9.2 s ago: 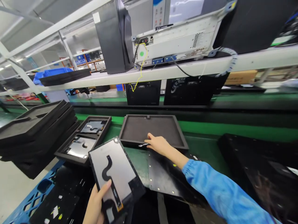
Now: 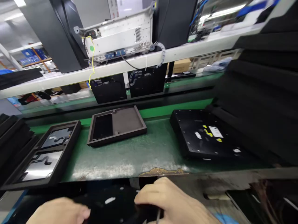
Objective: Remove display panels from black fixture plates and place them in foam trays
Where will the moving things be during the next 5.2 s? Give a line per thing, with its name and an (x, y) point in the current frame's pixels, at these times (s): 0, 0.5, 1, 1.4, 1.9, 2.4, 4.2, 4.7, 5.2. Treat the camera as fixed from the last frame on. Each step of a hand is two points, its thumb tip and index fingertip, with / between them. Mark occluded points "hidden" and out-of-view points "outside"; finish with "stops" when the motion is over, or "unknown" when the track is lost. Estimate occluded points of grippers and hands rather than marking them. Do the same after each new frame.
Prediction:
display panel with silver back and ribbon cable: hidden hidden hidden hidden hidden hidden hidden (142, 130) (112, 124)
black fixture plate with white stickers: (112, 204) (140, 160) (141, 156) (142, 156) (142, 156) (139, 156) (138, 159) (141, 163) (139, 165)
thin metal pry tool: (158, 216) (161, 195) (165, 188) (166, 185) (166, 182) (170, 178) hidden (164, 129) (123, 112)
right hand: outside/(132, 201) (163, 175)/(154, 168) (167, 189)/(167, 184) (168, 191)/(164, 187) (167, 189)/(166, 182) (179, 186)/(170, 177) unknown

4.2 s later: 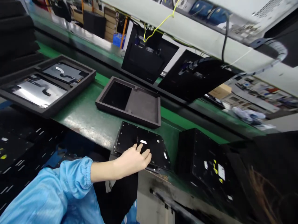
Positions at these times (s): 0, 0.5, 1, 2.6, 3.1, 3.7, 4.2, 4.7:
display panel with silver back and ribbon cable: hidden (162, 126) (129, 97) (117, 94) stops
black fixture plate with white stickers: (142, 147) (139, 151) (137, 151) hidden hidden (220, 171) (222, 165) (218, 165)
thin metal pry tool: hidden (192, 141) (149, 93) hidden hidden (231, 209) (235, 199) (197, 171)
left hand: (144, 159)/(151, 153) (140, 168)/(144, 151) (141, 168)/(145, 150) unknown

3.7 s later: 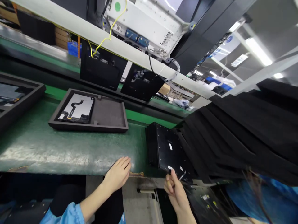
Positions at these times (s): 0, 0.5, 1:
thin metal pry tool: (182, 176) (182, 167) (159, 158)
right hand: (173, 170)/(167, 180) (171, 161)/(166, 168) (157, 160)/(162, 148)

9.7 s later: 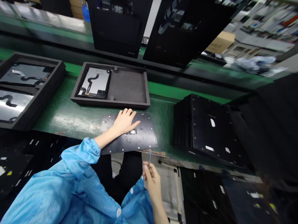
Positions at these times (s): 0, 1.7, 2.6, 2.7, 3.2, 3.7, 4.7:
display panel: hidden hidden hidden (139, 145) (122, 148) (123, 147) hidden
left hand: (139, 122)/(135, 113) (138, 150)/(141, 128) (130, 144)/(138, 138) (134, 140)/(139, 133) (135, 138)/(137, 131) (134, 138)/(137, 131) (133, 144)/(140, 135)

